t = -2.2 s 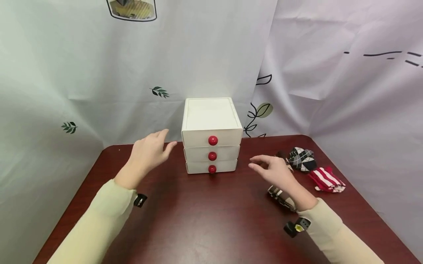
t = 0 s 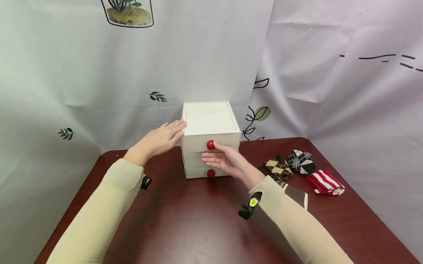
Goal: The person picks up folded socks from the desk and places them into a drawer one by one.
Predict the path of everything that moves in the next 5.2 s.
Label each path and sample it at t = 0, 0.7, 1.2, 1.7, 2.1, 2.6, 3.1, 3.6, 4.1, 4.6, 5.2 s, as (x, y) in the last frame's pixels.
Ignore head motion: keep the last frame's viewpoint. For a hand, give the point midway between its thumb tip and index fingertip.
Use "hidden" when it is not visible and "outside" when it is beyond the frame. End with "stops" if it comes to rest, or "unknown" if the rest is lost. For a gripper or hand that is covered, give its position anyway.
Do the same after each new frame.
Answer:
white drawer with red knob: (211, 142) (212, 150) (214, 158) (215, 165) (215, 166) (212, 169) stops
brown sock with cream stripes: (295, 196) (295, 196) (295, 196) (295, 196) (295, 196) (295, 196) (295, 196) (295, 196) (275, 196) (282, 199) (275, 170)
right hand: (206, 146) (207, 156) (209, 169) (211, 179) (211, 182) (219, 191) (257, 189) (275, 201) (272, 201) (277, 195) (274, 165)

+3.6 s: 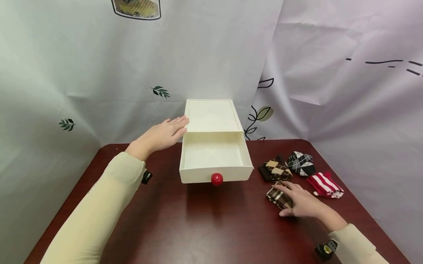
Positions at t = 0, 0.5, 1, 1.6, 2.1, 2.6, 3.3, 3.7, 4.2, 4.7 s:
brown sock with cream stripes: (282, 198) (280, 197) (288, 200) (287, 170) (242, 151) (201, 155) (207, 150) (192, 156) (195, 159) (190, 160)
right hand: (275, 202) (272, 201) (277, 195) (277, 165) (228, 144) (189, 158) (196, 151) (177, 158) (183, 159) (185, 161)

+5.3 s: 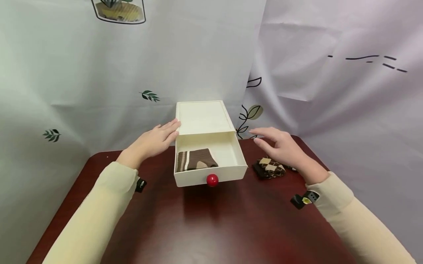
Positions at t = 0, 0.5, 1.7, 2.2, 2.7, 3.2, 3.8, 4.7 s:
brown and tan argyle sock: (270, 169) (270, 169) (265, 164) (266, 147) (246, 129) (216, 139) (214, 148) (214, 150)
right hand: (251, 139) (260, 162) (263, 169) (268, 152) (247, 134) (220, 145) (215, 156) (207, 155)

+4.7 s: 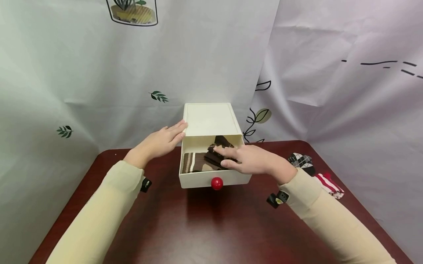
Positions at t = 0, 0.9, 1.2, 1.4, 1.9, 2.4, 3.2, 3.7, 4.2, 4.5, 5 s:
white drawer with red knob: (215, 170) (215, 170) (215, 170) (215, 170) (215, 166) (213, 150) (212, 143) stops
white drawer with red knob: hidden hidden hidden hidden hidden (202, 162) (202, 162) (202, 162) (202, 162) (211, 159) (214, 164)
right hand: (214, 157) (218, 190) (211, 208) (209, 197) (209, 182) (207, 159) (205, 148) (207, 162) (207, 170) (206, 163) (206, 169)

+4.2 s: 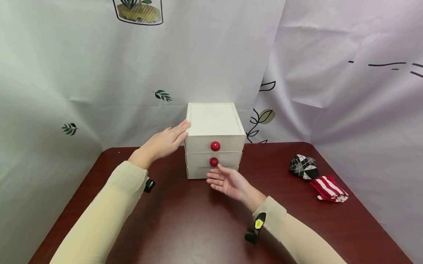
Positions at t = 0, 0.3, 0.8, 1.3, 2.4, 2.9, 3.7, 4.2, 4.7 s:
white drawer with red knob: (214, 159) (214, 159) (215, 164) (216, 177) (217, 192) (219, 188) stops
right hand: (210, 170) (209, 163) (209, 169) (210, 187) (214, 214) (214, 209) (284, 188) (318, 188) (319, 190)

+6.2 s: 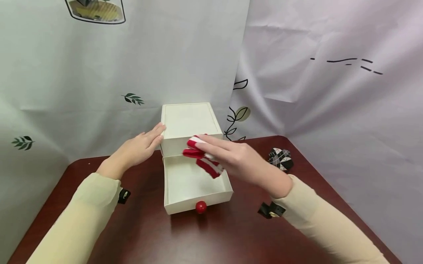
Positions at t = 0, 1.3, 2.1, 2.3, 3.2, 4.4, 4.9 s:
white drawer with red knob: (198, 190) (198, 190) (198, 190) (198, 190) (193, 171) (193, 161) (193, 161)
red and white striped sock: (204, 155) (192, 181) (195, 180) (195, 180) (195, 180) hidden hidden
right hand: (199, 153) (183, 189) (189, 243) (191, 230) (187, 183) (187, 180) (187, 179)

